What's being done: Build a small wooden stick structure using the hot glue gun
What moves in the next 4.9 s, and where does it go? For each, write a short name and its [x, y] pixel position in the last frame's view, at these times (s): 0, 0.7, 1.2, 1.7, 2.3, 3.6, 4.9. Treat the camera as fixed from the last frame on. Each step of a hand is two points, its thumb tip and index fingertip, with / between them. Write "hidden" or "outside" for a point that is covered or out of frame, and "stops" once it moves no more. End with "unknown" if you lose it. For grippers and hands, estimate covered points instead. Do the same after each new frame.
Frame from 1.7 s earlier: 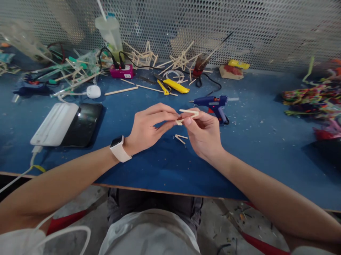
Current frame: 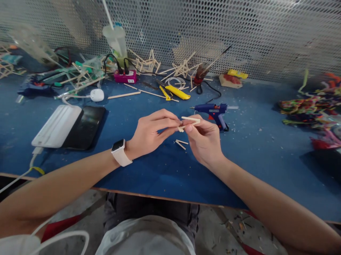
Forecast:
wooden stick assembly with crosspiece: [190, 123] [190, 123] [189, 123] [190, 124] [190, 123] [188, 123] [177, 126]
right hand: [183, 126]/[184, 126] [183, 126]/[184, 125] [183, 126]/[185, 124] [183, 127]/[184, 125] [183, 127]/[185, 123] [189, 139]/[189, 120] [185, 124]/[189, 125]

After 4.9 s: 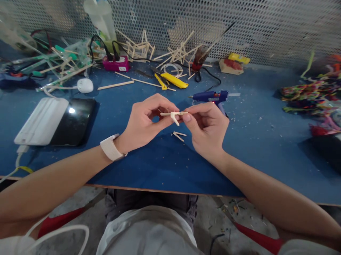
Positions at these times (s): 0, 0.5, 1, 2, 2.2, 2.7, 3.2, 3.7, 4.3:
wooden stick assembly with crosspiece: [174, 116] [177, 113] [179, 111] [178, 112] [176, 113] stops
left hand: [184, 119]/[179, 114] [186, 118]/[178, 114] [177, 114]/[177, 112] [180, 114]/[177, 114] [180, 115]/[176, 114] [180, 119]/[176, 116] [185, 120]/[177, 116] [184, 116]/[177, 117] [182, 119]/[177, 116]

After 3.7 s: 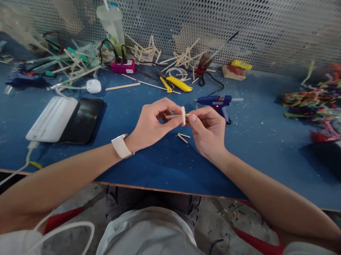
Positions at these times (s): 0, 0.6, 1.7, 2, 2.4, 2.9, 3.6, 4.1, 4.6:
wooden stick assembly with crosspiece: [182, 116] [181, 117] [168, 96] [166, 97] [167, 103] [171, 108] [179, 113] [178, 120] [178, 124]
small V-shaped wooden stick piece: [183, 137] [183, 137] [183, 137] [182, 136] [184, 134] [195, 112] [199, 119] [201, 122] [203, 126]
left hand: [192, 119]/[184, 119] [189, 121]/[184, 118] [179, 99]/[170, 103] [174, 100]/[171, 101] [177, 102]/[175, 105] [184, 108]/[180, 107] [191, 118]/[185, 115] [196, 127]/[187, 120] [192, 126]/[190, 121]
right hand: [188, 116]/[189, 116] [188, 116]/[189, 117] [185, 130]/[175, 131] [182, 135]/[176, 136] [183, 131]/[181, 134] [192, 112]/[195, 106] [192, 118]/[202, 111] [192, 122]/[207, 118] [193, 126]/[208, 121]

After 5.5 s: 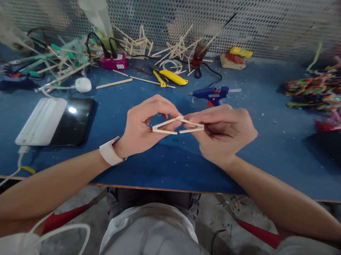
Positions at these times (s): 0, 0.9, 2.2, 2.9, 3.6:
wooden stick assembly with crosspiece: [167, 125] [168, 125] [166, 122] [160, 103] [156, 98]
small V-shaped wooden stick piece: [193, 127] [195, 126] [191, 124] [176, 129] [170, 127]
left hand: [187, 129]/[185, 121] [184, 127]/[183, 121] [186, 130]/[181, 119] [176, 109]/[171, 101] [174, 98]/[167, 103]
right hand: [184, 126]/[200, 120] [184, 125]/[202, 122] [183, 124]/[188, 116] [176, 134]/[178, 136] [204, 106]/[209, 101]

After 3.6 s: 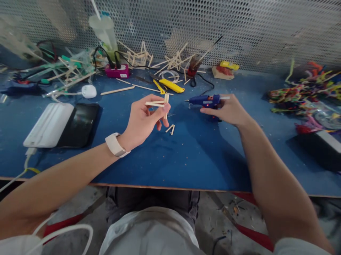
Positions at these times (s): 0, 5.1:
wooden stick assembly with crosspiece: [159, 103] [166, 96]
left hand: [175, 104]/[168, 108] [178, 106]/[176, 107]

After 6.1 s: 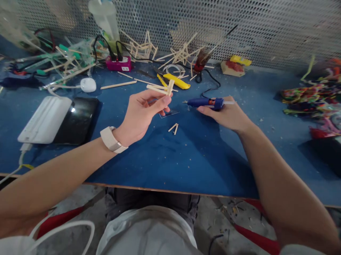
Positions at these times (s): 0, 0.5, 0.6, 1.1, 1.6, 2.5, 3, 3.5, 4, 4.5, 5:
wooden stick assembly with crosspiece: [163, 89] [168, 97] [167, 95] [168, 98] [167, 96] [168, 97] [170, 99] [171, 102] [171, 104] [168, 103] [171, 105]
small V-shaped wooden stick piece: [174, 128] [174, 128] [174, 128] [178, 126] [182, 134] [184, 134] [184, 134] [184, 134] [184, 134] [184, 134] [184, 137]
left hand: [179, 99]/[171, 98] [180, 103]/[175, 99] [181, 104]/[176, 101] [184, 105]/[177, 102] [185, 104]/[177, 101] [180, 107]/[178, 103] [181, 109]/[179, 105] [182, 112]/[179, 108] [184, 112]/[180, 109] [182, 109]/[180, 104] [185, 111]/[177, 110]
right hand: [196, 110]/[207, 116] [195, 119]/[188, 117] [184, 127]/[170, 127] [181, 126]/[181, 127] [181, 132]/[180, 131] [196, 162]/[190, 165] [198, 169]/[196, 168] [203, 190]/[196, 187] [238, 246]/[201, 215] [180, 128]/[179, 130] [182, 134]/[182, 135]

